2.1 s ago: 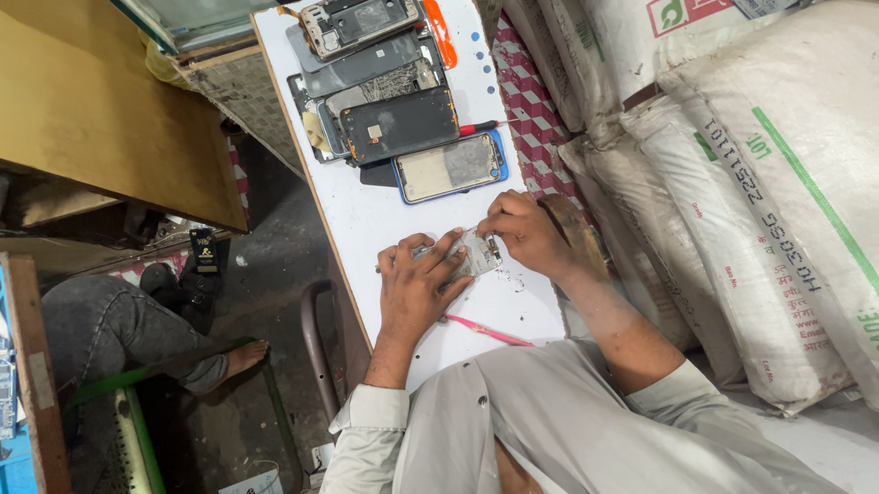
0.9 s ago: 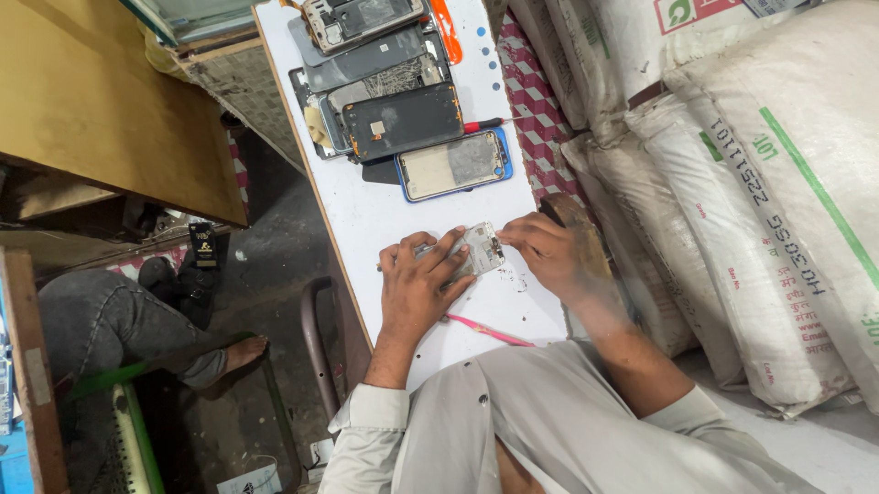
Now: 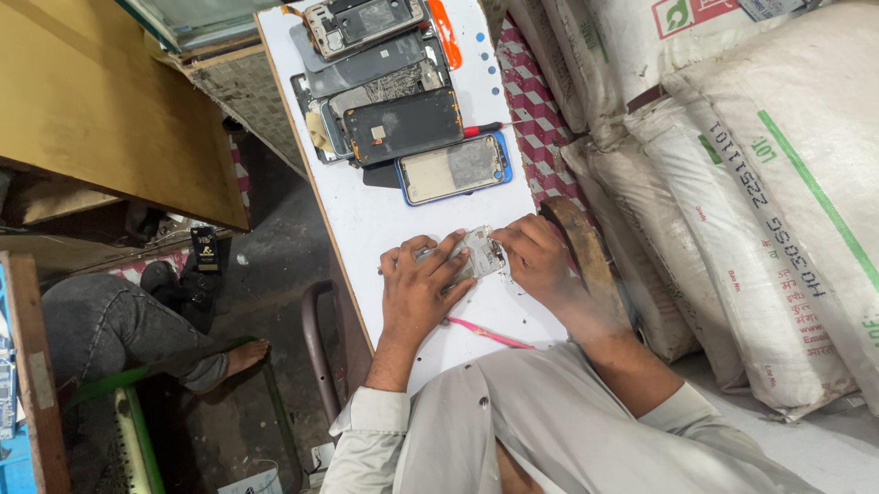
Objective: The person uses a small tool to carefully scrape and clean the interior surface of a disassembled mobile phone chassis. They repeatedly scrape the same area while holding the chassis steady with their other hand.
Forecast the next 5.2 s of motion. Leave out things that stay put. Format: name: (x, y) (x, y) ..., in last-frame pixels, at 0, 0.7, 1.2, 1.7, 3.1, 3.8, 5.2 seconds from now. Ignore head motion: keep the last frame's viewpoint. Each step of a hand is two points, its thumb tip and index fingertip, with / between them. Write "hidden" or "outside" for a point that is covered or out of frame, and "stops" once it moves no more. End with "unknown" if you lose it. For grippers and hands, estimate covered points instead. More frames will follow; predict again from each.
small metal scraper blade: (492, 237) (494, 239) (491, 244) (491, 247) (513, 251) (511, 250) (499, 250)
silver phone chassis: (456, 263) (456, 265) (453, 268) (450, 269) (453, 269) (453, 270) (438, 282)
left hand: (472, 287)/(465, 255) (472, 290)/(466, 259) (473, 293)/(464, 262) (470, 293)/(463, 260) (489, 264)/(485, 255) (487, 252)/(481, 246) (355, 294)/(344, 314)
right hand: (506, 241)/(493, 234) (501, 237)/(497, 232) (497, 244)/(493, 241) (497, 247)/(494, 243) (519, 251)/(520, 242) (520, 252)/(518, 245) (509, 255)/(508, 248)

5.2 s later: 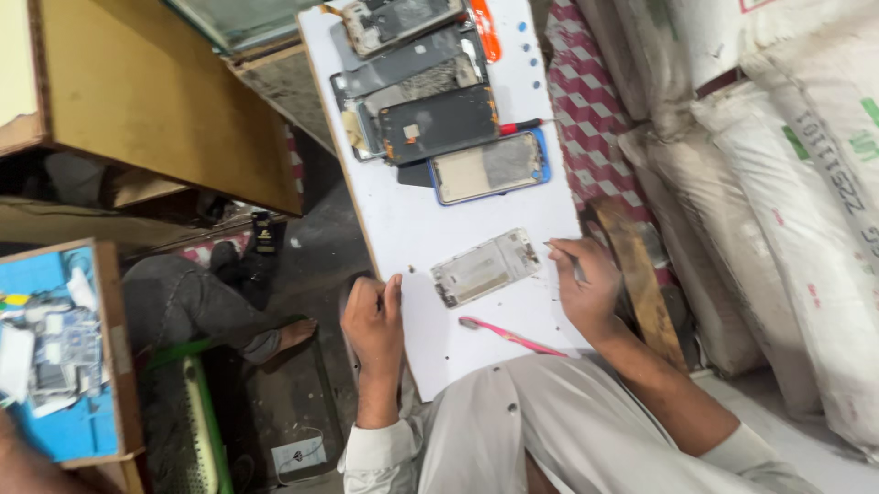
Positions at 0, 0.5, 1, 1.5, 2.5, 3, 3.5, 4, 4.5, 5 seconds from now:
small metal scraper blade: (548, 246) (555, 242) (567, 203) (561, 196) (531, 233) (533, 232) (555, 206) stops
left hand: (399, 277)/(387, 296) (355, 294)/(358, 292) (371, 269)/(355, 277) (360, 260)/(362, 259) (370, 260)/(364, 262) (378, 263)/(366, 264) (381, 261)/(367, 265) (365, 264)/(368, 257) (379, 263)/(369, 268) (376, 266)/(365, 267)
right hand: (558, 252)/(558, 244) (564, 248)/(564, 238) (573, 211)/(573, 207) (559, 196)/(563, 186) (489, 244)/(481, 197) (495, 240)/(479, 201) (551, 203)/(556, 193) (564, 201)/(570, 197) (563, 206)/(568, 200) (564, 210)/(569, 203)

